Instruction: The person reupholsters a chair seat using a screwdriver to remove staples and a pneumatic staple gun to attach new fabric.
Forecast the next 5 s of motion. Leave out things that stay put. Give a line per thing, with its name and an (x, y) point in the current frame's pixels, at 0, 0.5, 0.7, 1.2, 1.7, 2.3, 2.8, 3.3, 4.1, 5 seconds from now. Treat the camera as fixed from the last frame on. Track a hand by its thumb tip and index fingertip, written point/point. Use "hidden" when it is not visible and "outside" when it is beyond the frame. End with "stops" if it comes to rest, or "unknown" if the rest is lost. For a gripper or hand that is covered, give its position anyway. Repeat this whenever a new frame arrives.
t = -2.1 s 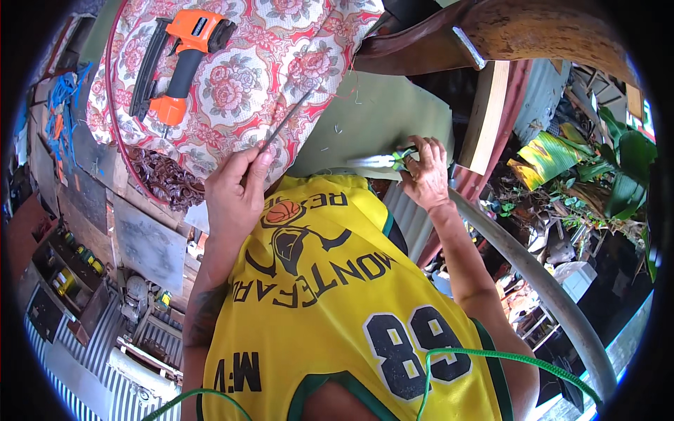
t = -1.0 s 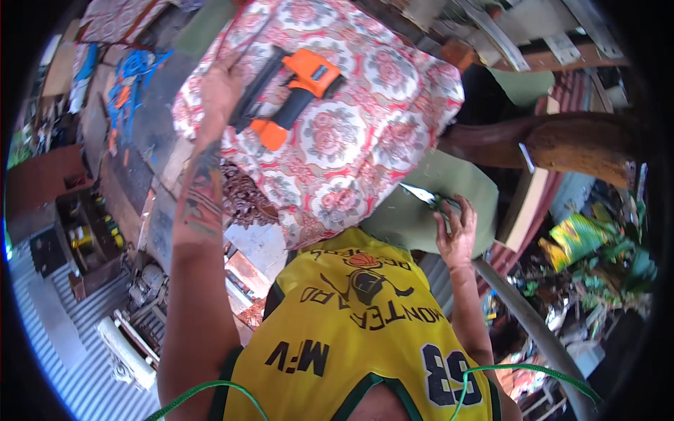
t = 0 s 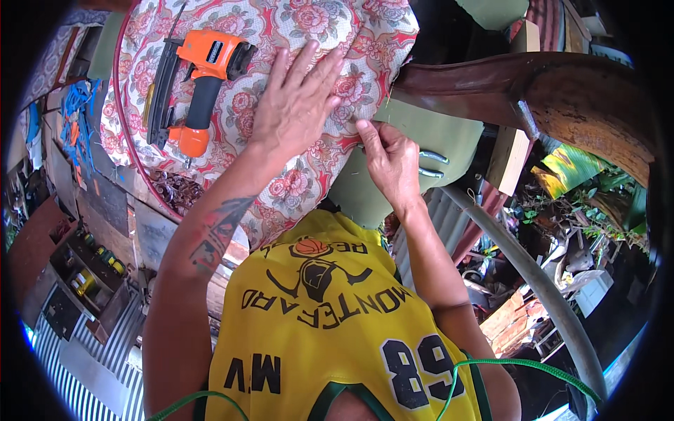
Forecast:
red air hose: (122, 121) (122, 121) (122, 121) (122, 121) (122, 121) (122, 121) (122, 121) (137, 109) (144, 72) (214, 241)
left hand: (333, 96)/(340, 61) (347, 109)/(336, 67) unknown
right hand: (362, 124)/(364, 132) (377, 127)/(379, 133) (379, 122)/(381, 126) (384, 141)/(386, 134) (402, 157)/(407, 154) (377, 182)/(386, 179) (349, 183)/(363, 182) (241, 137)/(250, 129) (135, 7)/(127, 36) (230, 218)/(231, 211)

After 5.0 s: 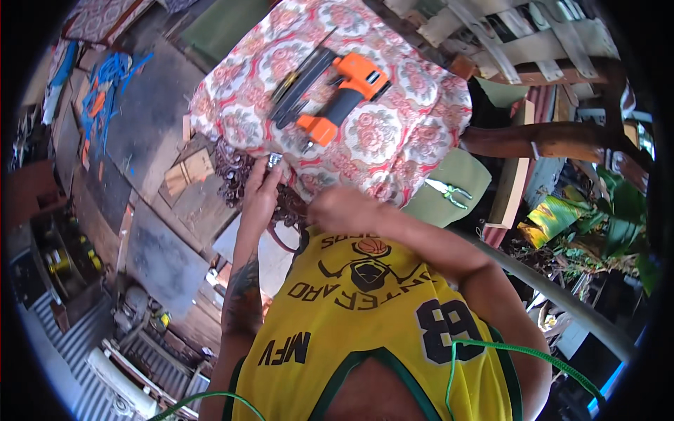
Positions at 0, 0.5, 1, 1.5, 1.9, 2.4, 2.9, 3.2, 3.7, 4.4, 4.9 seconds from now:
orange pneumatic staple gun: (337, 97) (337, 92) (332, 92) (330, 92) (329, 95) (333, 93) (367, 110) (499, 134) (500, 192) (478, 169) (462, 141)
red air hose: (278, 238) (298, 229) (288, 160) (280, 156) (284, 158) (320, 174) (385, 203) (443, 231) (463, 245) (472, 225) (467, 228)
left hand: (276, 164)/(280, 159) (304, 158)/(295, 150) (301, 157)/(288, 150) (293, 155)/(282, 151) (296, 156)/(285, 152) (307, 156)/(300, 155) (343, 200)/(334, 186) (424, 251)/(425, 230) (410, 116)/(419, 103) (415, 124)/(424, 112) (422, 130)/(431, 116)
right hand: (315, 213)/(313, 209) (336, 94)/(336, 113) (326, 91)/(328, 108) (321, 97)/(320, 116) (320, 101)/(322, 119) (326, 99)/(327, 103) (346, 125)/(344, 124) (471, 151)/(467, 149) (489, 221)/(490, 208) (470, 197)/(472, 181) (455, 150)/(459, 150)

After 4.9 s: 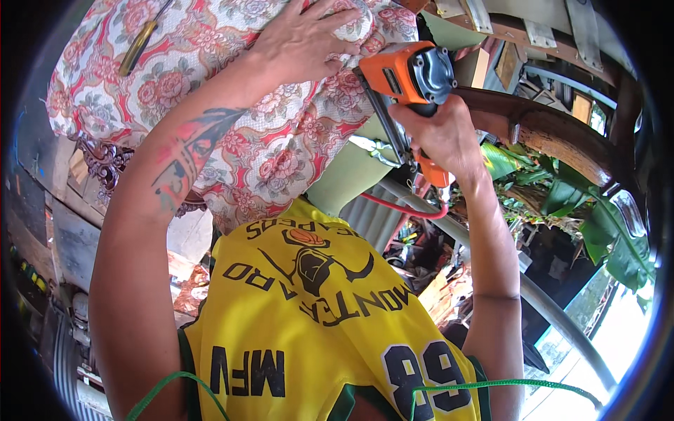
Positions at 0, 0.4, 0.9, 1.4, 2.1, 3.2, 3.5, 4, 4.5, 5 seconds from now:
orange pneumatic staple gun: (409, 95) (396, 69) (388, 61) (384, 64) (402, 74) (407, 75) (403, 76) (418, 125) (384, 218) (396, 201)
red air hose: (405, 209) (415, 203) (420, 203) (424, 199) (404, 189) (403, 183) (402, 183) (391, 203) (393, 210) (395, 217)
left hand: (347, 73)/(362, 54) (351, 66)/(355, 42) (357, 63)/(380, 20) (357, 66)/(381, 22) (260, 14)/outside (218, 37)/outside unknown
right hand: (396, 106)/(401, 104) (390, 84)/(403, 85) (382, 78)/(398, 83) (381, 82)/(391, 81) (388, 89)/(395, 81) (393, 93)/(397, 86) (391, 94)/(392, 86) (395, 147)/(403, 122) (383, 240)/(385, 226) (390, 226)/(396, 209)

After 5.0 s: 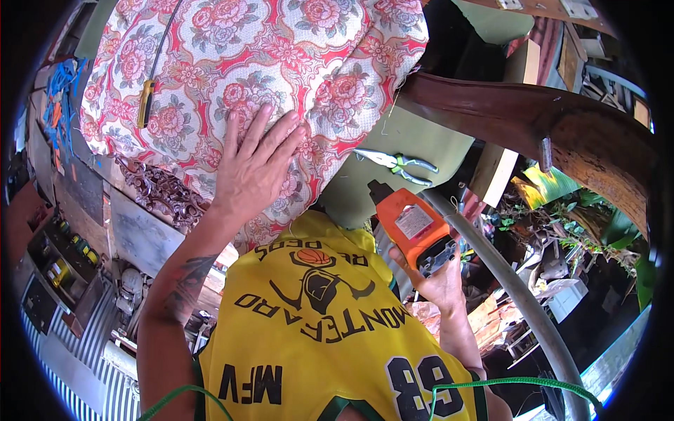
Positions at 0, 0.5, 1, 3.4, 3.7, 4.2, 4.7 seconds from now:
orange pneumatic staple gun: (414, 228) (402, 168) (148, 69) (166, 74) stops
long screwdriver with yellow-black handle: (148, 86) (148, 86) (148, 86) (148, 86) (148, 86) (143, 94) (174, 200)
red air hose: (371, 260) (368, 270) (198, 258) (131, 160) stops
left hand: (285, 159)/(302, 128) (349, 233)/(349, 219) (155, 213)/(161, 181) unknown
right hand: (399, 257)/(408, 239) (381, 193)/(389, 173) (123, 25)/(129, 52) (412, 186)/(413, 181) (387, 181)/(390, 175) (360, 185)/(362, 178) (326, 219)/(328, 210)

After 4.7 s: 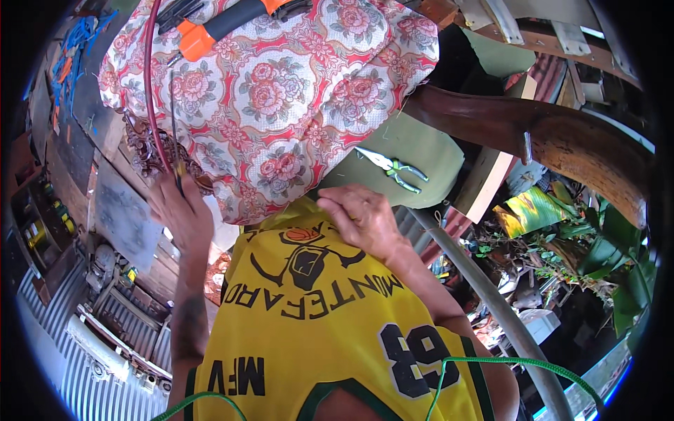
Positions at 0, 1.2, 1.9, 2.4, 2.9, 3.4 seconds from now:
long screwdriver with yellow-black handle: (177, 163) (401, 152) (392, 151) (383, 146) (382, 144) (376, 141)
left hand: (189, 177)/(175, 174) (354, 131)/(350, 95) (368, 114)/(377, 133) (362, 103)/(372, 120) (362, 102)/(375, 117) (361, 108)/(373, 118)
right hand: (323, 204)/(326, 196) (407, 175)/(397, 168) (398, 178)/(393, 168) (388, 163)/(387, 144) (384, 158)/(386, 142) (370, 167)/(380, 141)

